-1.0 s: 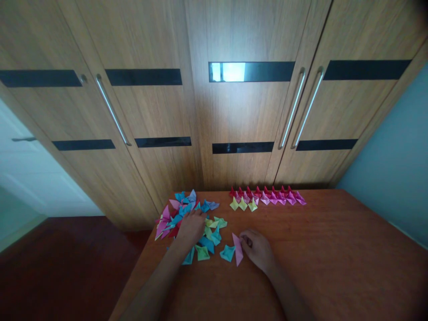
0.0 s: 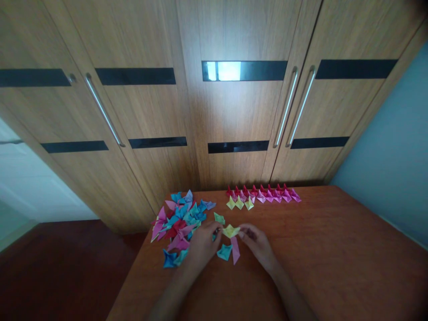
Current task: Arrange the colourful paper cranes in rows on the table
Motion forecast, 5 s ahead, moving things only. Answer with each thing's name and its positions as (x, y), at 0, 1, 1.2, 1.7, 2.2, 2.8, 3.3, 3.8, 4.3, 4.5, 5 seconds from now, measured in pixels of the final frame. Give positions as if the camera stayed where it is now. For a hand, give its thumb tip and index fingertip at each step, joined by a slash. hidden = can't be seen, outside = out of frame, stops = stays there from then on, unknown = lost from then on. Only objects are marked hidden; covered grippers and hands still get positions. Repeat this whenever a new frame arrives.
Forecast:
yellow paper crane: (231, 231) (262, 207) (261, 204) stops
light pink paper crane: (235, 250) (235, 250) (235, 250) (235, 250) (235, 250) (235, 250) (235, 250) (235, 250) (223, 242) (223, 240) (226, 242)
left hand: (219, 231)/(224, 232) (263, 210)/(263, 212) (262, 207)/(262, 209) (260, 205)/(261, 205) (247, 212)/(245, 214) (248, 214)/(248, 215) (250, 216)/(250, 217) (212, 241)/(218, 236) (210, 247)/(217, 241) (211, 249)/(217, 242) (208, 247)/(216, 242)
right hand: (241, 232)/(238, 232) (271, 224)/(268, 224) (271, 225)/(266, 224) (270, 225)/(265, 224) (269, 225)/(265, 225) (269, 226)/(265, 226) (268, 226)/(264, 226) (254, 242)/(249, 240) (231, 239)/(228, 238) (232, 235)/(229, 235) (234, 233)/(230, 236)

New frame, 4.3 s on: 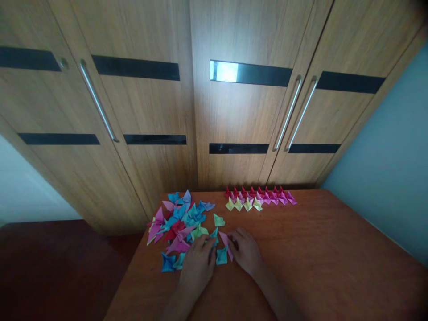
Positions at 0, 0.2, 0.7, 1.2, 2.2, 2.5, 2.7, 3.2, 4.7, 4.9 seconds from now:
blue paper crane: (197, 214) (197, 214) (197, 214) (200, 215) (218, 217) (231, 237) (231, 236) (272, 210) (266, 205) (266, 205)
left hand: (211, 249)/(218, 242) (212, 251)/(218, 243) (209, 249)/(216, 244) (194, 216)/(198, 212) (208, 220)/(213, 217) (224, 237)/(231, 234) (222, 238)/(230, 232) (222, 239)/(229, 234) (201, 218)/(204, 214) (201, 210)/(201, 208)
right hand: (231, 241)/(228, 240) (232, 237)/(229, 237) (235, 235)/(231, 237) (237, 232)/(232, 235) (238, 231)/(235, 232) (236, 238)/(234, 235) (238, 237)/(235, 237) (275, 214)/(276, 215) (256, 229)/(255, 231) (257, 228)/(255, 230)

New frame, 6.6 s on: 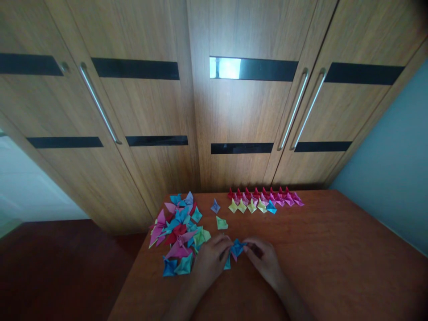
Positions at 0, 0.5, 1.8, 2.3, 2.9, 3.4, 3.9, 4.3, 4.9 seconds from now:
blue paper crane: (237, 248) (240, 242) (284, 212) (280, 207) stops
blue paper crane: (169, 266) (169, 266) (169, 266) (169, 266) (169, 266) (171, 271) (179, 280) (182, 288) (223, 255)
left hand: (230, 248)/(236, 247) (228, 247)/(237, 241) (231, 254)/(241, 254) (231, 254)/(240, 253) (178, 253)/(183, 241) (162, 276)/(166, 256) (171, 279)/(175, 268) (173, 290)/(176, 286) (213, 255)/(215, 252)
right hand: (245, 248)/(242, 245) (248, 244)/(246, 244) (288, 217)/(289, 217) (283, 213)/(285, 213) (275, 235)/(274, 236) (276, 235)/(274, 236) (276, 235)/(274, 236) (276, 235)/(274, 236) (272, 236)/(270, 236)

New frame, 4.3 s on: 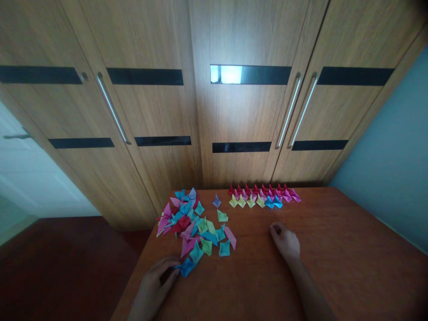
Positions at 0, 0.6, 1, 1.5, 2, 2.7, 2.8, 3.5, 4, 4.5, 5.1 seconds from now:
blue paper crane: (187, 267) (221, 237) (243, 237) (245, 243) (274, 215) (287, 204) stops
left hand: (178, 270)/(181, 267) (213, 240)/(215, 238) (235, 237)/(239, 238) (237, 246)/(242, 244) (237, 247)/(244, 242) (236, 247)/(244, 243) (236, 247)/(244, 243) (236, 247)/(244, 243) (225, 236)/(231, 232) (194, 249)/(195, 238) (198, 244)/(201, 236)
right hand: (272, 227)/(271, 228) (269, 227)/(267, 227) (255, 241)/(252, 236) (250, 245)/(248, 244) (282, 223)/(281, 223) (290, 209)/(293, 210) (289, 208)/(292, 209) (288, 211)/(290, 212) (258, 229)/(257, 231) (258, 230)/(256, 232) (231, 238)/(226, 239)

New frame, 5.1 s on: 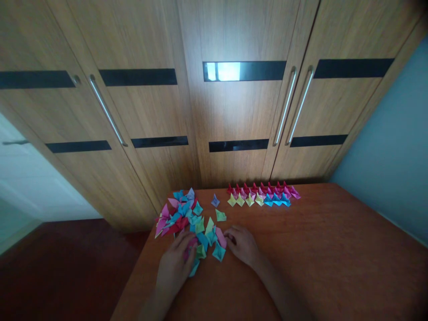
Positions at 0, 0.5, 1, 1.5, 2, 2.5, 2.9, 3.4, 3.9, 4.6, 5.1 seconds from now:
lavender paper crane: (215, 202) (215, 202) (217, 202) (226, 212) (233, 237) (258, 221) (304, 210) (306, 209) (296, 201) stops
left hand: (195, 245)/(198, 236) (217, 205)/(216, 199) (217, 202)/(216, 203) (220, 209)/(224, 210) (226, 238)/(232, 236) (234, 265)/(245, 260) (246, 285)/(255, 282) (244, 283)/(254, 282) (244, 286)/(251, 285) (245, 284)/(253, 284) (239, 278)/(251, 278)
right hand: (229, 238)/(225, 239) (243, 227)/(238, 227) (242, 227)/(237, 227) (241, 227)/(238, 226) (239, 241)/(235, 237) (266, 227)/(265, 225) (312, 218)/(313, 218) (312, 214)/(315, 215) (299, 205)/(303, 207) (300, 206)/(306, 206) (270, 220)/(270, 220)

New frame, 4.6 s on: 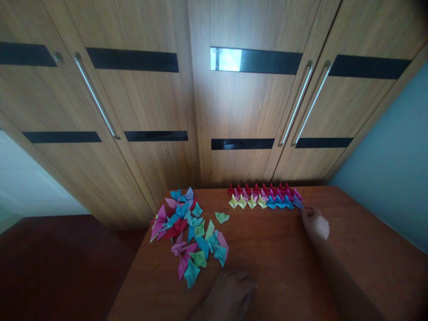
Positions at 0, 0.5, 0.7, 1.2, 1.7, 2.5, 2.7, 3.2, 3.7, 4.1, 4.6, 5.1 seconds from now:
turquoise paper crane: (192, 274) (192, 274) (192, 274) (192, 274) (193, 275) (244, 216) (245, 211) (242, 211) stops
light green paper crane: (222, 218) (222, 218) (222, 218) (222, 218) (222, 218) (222, 218) (222, 218) (222, 218) (222, 218) (222, 218) (228, 218) (239, 238)
left hand: (249, 294)/(257, 294) (244, 289)/(257, 289) (227, 283)/(239, 278) (185, 292)/(188, 282) (187, 295)/(191, 284) (241, 226)/(244, 224) (243, 217)/(243, 218) (241, 214)/(241, 215) (233, 210)/(236, 204) (212, 214)/(222, 210) (218, 218)/(225, 215) (227, 240)/(234, 237)
right hand: (303, 210)/(308, 209) (273, 224)/(272, 223) (264, 229)/(262, 228) (265, 229)/(262, 229) (265, 229)/(263, 229) (266, 227)/(263, 228) (266, 226)/(263, 227) (266, 226)/(263, 227) (267, 225)/(264, 227) (266, 226)/(264, 228) (266, 227)/(263, 228) (257, 235)/(254, 234)

